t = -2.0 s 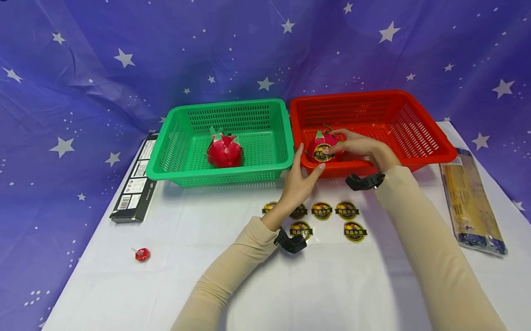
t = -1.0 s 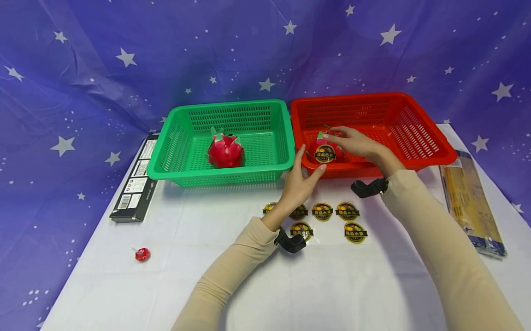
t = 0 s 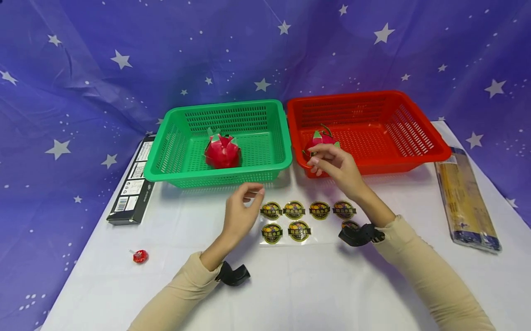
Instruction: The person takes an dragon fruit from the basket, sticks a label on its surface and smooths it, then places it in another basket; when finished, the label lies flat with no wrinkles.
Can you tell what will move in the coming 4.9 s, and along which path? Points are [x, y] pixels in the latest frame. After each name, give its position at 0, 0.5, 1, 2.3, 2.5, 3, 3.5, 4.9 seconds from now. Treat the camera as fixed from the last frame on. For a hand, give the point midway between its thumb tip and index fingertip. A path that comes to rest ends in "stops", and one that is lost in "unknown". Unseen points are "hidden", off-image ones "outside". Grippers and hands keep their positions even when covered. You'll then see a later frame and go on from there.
left hand: [262, 188] [192, 175] [182, 173] stops
right hand: [310, 157] [266, 170] [233, 150] [216, 132] [220, 134] [224, 141] stops

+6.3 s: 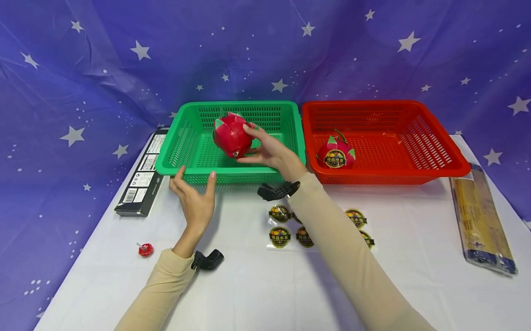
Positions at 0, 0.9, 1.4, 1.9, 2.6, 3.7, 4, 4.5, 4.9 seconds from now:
red dragon fruit with green tips: [233, 135] [280, 168] [307, 245] [302, 281] [283, 282] stops
left hand: [195, 171] [196, 170] [196, 171] [195, 171] [195, 171] [226, 183] [251, 199] [263, 211] [265, 213]
right hand: [244, 125] [301, 157] [326, 236] [322, 274] [315, 287] [338, 268] [353, 259] [373, 244] [373, 240]

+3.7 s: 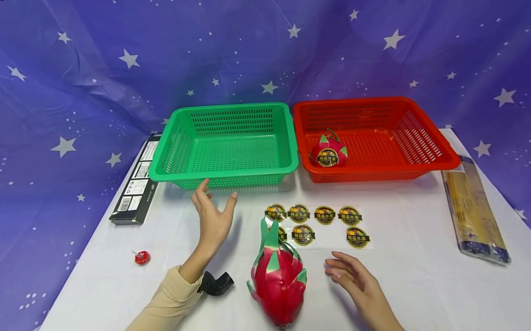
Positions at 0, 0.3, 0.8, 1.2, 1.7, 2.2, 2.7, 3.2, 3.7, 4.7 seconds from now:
left hand: [220, 186] [245, 201] [257, 212] [259, 215] [262, 215] [283, 214] [299, 218] [301, 220] [303, 230] unknown
right hand: [333, 265] [347, 256] [367, 241] [367, 236] [366, 234] [361, 235] [359, 235] [358, 235] [361, 235] [362, 231]

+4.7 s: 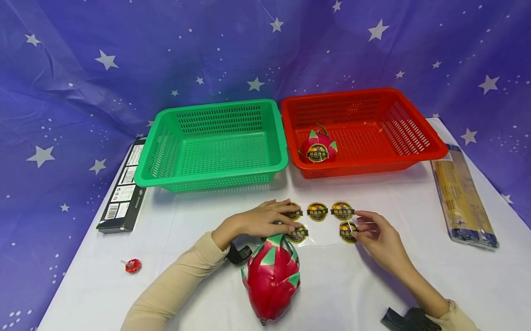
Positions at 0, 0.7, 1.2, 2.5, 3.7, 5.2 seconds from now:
round black and gold label: [349, 232] [350, 232] [349, 232] [357, 229] [317, 272] [307, 286]
right hand: [354, 225] [352, 229] [350, 230] [357, 229] [317, 268] [307, 276]

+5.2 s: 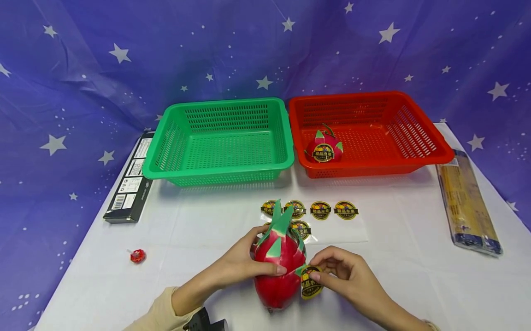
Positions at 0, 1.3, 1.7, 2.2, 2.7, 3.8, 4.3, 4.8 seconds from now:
red dragon fruit with green tips: [279, 268] [291, 236] stops
round black and gold label: [311, 282] [294, 259] [296, 257] [296, 253] stops
left hand: [276, 247] [285, 219] [285, 219] [282, 220] [290, 225] [283, 225] stops
right hand: [311, 272] [296, 251] [291, 251] [297, 235] [297, 233] [298, 228] [303, 222] [302, 223]

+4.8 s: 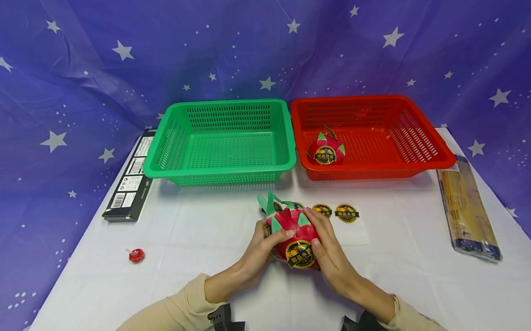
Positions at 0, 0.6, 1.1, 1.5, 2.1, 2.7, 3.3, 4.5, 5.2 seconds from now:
red dragon fruit with green tips: [295, 236] [296, 238] [297, 239] [297, 238] [294, 244] [295, 246] [298, 246] [401, 191] [381, 127]
round black and gold label: [300, 255] [302, 254] [305, 257] [302, 254] [296, 263] [296, 265] [300, 263] [426, 204] [391, 131]
left hand: [282, 225] [284, 227] [286, 229] [284, 226] [286, 224] [286, 225] [289, 224] [305, 181] [314, 158]
right hand: [304, 225] [293, 238] [294, 239] [296, 237] [295, 240] [293, 243] [297, 240] [428, 180] [398, 116]

